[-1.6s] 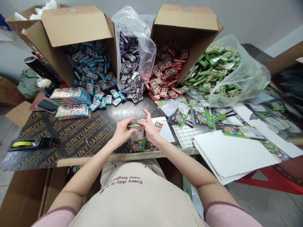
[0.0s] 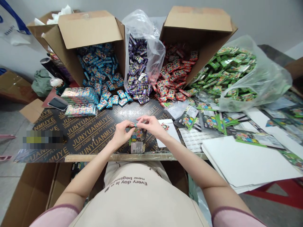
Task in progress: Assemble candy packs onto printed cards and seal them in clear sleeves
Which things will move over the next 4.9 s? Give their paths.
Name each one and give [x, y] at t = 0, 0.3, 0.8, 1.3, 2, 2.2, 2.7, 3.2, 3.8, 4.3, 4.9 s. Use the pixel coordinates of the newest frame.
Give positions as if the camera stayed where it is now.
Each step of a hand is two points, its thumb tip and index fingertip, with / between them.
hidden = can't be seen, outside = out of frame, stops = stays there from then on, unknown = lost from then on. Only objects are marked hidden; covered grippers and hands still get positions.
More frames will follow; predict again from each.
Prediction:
filled clear sleeve of candy packs: [138, 139] [137, 139] [134, 137] [79, 110] stops
clear sleeve with printed card: [188, 118] [188, 118] [188, 118] [188, 118] [191, 115] [196, 114] [148, 130] [141, 147] [135, 147] [138, 139] [139, 135]
left hand: [134, 128]/[135, 128] [138, 129]/[135, 128] [135, 136]/[134, 130] [87, 117]/[89, 109] [124, 132]/[123, 122] [125, 129]/[123, 121] [152, 142]/[151, 117] [143, 136]/[149, 136] [138, 137]/[143, 134] [137, 129]/[141, 127] [134, 126]/[132, 130]
right hand: [136, 123]/[139, 126] [136, 124]/[138, 127] [145, 117]/[144, 114] [129, 139]/[126, 131] [175, 126]/[178, 112] [190, 127]/[187, 118] [161, 131]/[155, 124] [144, 132]/[147, 130] [143, 131]/[142, 121] [139, 126]/[139, 124] [141, 120]/[140, 118]

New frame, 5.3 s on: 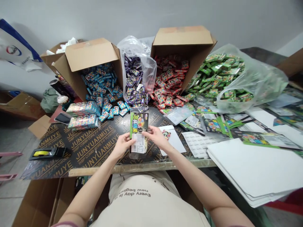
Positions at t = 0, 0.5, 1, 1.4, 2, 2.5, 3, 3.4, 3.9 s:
clear sleeve with printed card: [139, 132] [141, 128] [140, 140] [141, 146] [139, 147] [139, 149] [140, 150] [141, 150] [126, 140]
left hand: [138, 139]/[137, 135] [136, 137]/[135, 137] [137, 140]/[137, 136] [136, 137]/[136, 134] [136, 132]/[135, 130] [137, 137]/[136, 135] [138, 141]/[138, 143] [138, 146]/[139, 146] [112, 134]/[111, 134]
right hand: [141, 135]/[141, 131] [143, 137]/[141, 130] [142, 135]/[140, 131] [148, 126]/[143, 127] [143, 131]/[143, 129] [142, 136]/[142, 133] [142, 138]/[143, 139] [147, 142]/[143, 141] [138, 146]/[138, 140]

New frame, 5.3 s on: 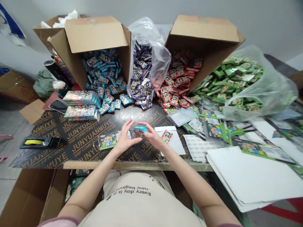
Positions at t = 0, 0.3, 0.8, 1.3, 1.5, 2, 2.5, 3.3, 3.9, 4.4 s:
clear sleeve with printed card: [112, 139] [112, 139] [112, 139] [112, 139] [112, 139] [117, 138] [120, 137] [123, 139] [119, 133] [118, 135]
blue candy pack: [141, 129] [143, 138] [132, 136] [131, 138] [133, 140] [140, 134] [141, 136] [141, 136] hidden hidden
left hand: [141, 136]/[136, 122] [139, 138]/[138, 136] [135, 136]/[133, 137] [136, 137]/[134, 136] [135, 137]/[133, 136] [127, 146]/[126, 125] [128, 146]/[124, 121] [129, 149]/[124, 122] [127, 141]/[123, 119] [130, 132]/[128, 122]
right hand: [142, 134]/[138, 124] [147, 128]/[135, 142] [136, 148]/[138, 126] [134, 151]/[139, 127] [136, 149]/[136, 130] [141, 142]/[141, 127] [142, 144]/[144, 124] [143, 144]/[142, 120] [143, 123]/[148, 111] [138, 116]/[140, 103]

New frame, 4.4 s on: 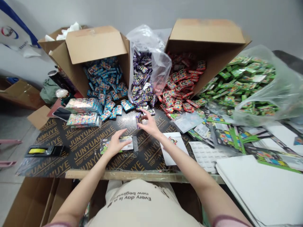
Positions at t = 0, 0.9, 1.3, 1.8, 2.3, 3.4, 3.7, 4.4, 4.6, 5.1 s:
clear sleeve with printed card: [118, 145] [117, 146] [120, 144] [121, 146] [119, 146] [111, 151] [118, 147] [129, 143] [126, 145] [125, 145]
purple candy pack: [139, 120] [138, 142] [135, 140] hidden hidden hidden hidden hidden hidden hidden
red candy pack: hidden hidden hidden hidden [165, 112] [134, 154] [143, 143] hidden hidden hidden
left hand: [131, 141]/[129, 131] [127, 153]/[125, 132] [128, 151]/[123, 129] [128, 151]/[129, 135] [132, 150]/[130, 135] [136, 147]/[134, 136] [126, 154]/[125, 134] [133, 152]/[128, 130] [132, 151]/[130, 132] [133, 150]/[131, 136]
right hand: [139, 123]/[140, 110] [138, 150]/[137, 133] [137, 150]/[142, 131] [167, 111]/[171, 104] [169, 110]/[165, 110] [137, 162]/[132, 142] [144, 151]/[142, 136] [143, 151]/[147, 135] [174, 135]/[182, 126] [203, 114]/[209, 110]

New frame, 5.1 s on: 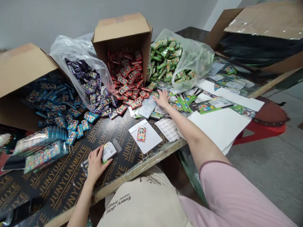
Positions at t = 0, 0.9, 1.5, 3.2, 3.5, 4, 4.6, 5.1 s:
clear sleeve with printed card: [101, 157] [99, 156] [86, 170] [115, 155] [115, 160] [116, 159] [119, 159] [117, 157]
green candy pack: hidden [130, 113] [111, 166] hidden hidden hidden hidden hidden
left hand: [110, 158]/[104, 145] [115, 148]/[112, 139] [108, 160]/[109, 159] [107, 152]/[109, 148] [102, 147]/[104, 148] [108, 144]/[106, 143] [115, 147]/[117, 146] [111, 140]/[110, 141]
right hand: [155, 96]/[158, 91] [130, 120]/[128, 104] [117, 174]/[106, 155] [110, 134]/[112, 130] [112, 136]/[116, 131] [113, 139]/[115, 138] [121, 139]/[118, 141] [139, 126]/[139, 126]

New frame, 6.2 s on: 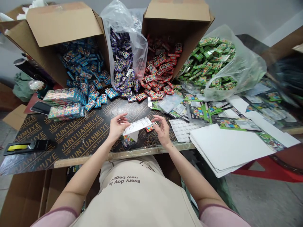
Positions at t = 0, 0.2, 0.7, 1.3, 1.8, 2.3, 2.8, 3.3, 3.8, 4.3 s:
white label sheet: [137, 127] [137, 129] [136, 136] [130, 133] [141, 138] [144, 138] [142, 139] [142, 139] [142, 141] [144, 134]
red candy pack: [150, 128] [150, 128] [151, 127] [151, 126] [169, 121] stops
left hand: [132, 125]/[128, 115] [133, 126]/[132, 117] [135, 131]/[134, 131] [123, 127]/[121, 129] [133, 128]/[132, 128] [134, 127]/[132, 129] [135, 129]/[133, 129] [135, 130]/[132, 130] [135, 128]/[133, 130] [132, 123]/[130, 122]
right hand: [153, 125]/[154, 116] [145, 126]/[146, 119] [141, 127]/[140, 128] [151, 127]/[150, 123] [146, 128]/[147, 128] [150, 125]/[150, 128] [148, 127]/[146, 124] [152, 123]/[153, 114] [145, 127]/[140, 119] [150, 123]/[157, 107]

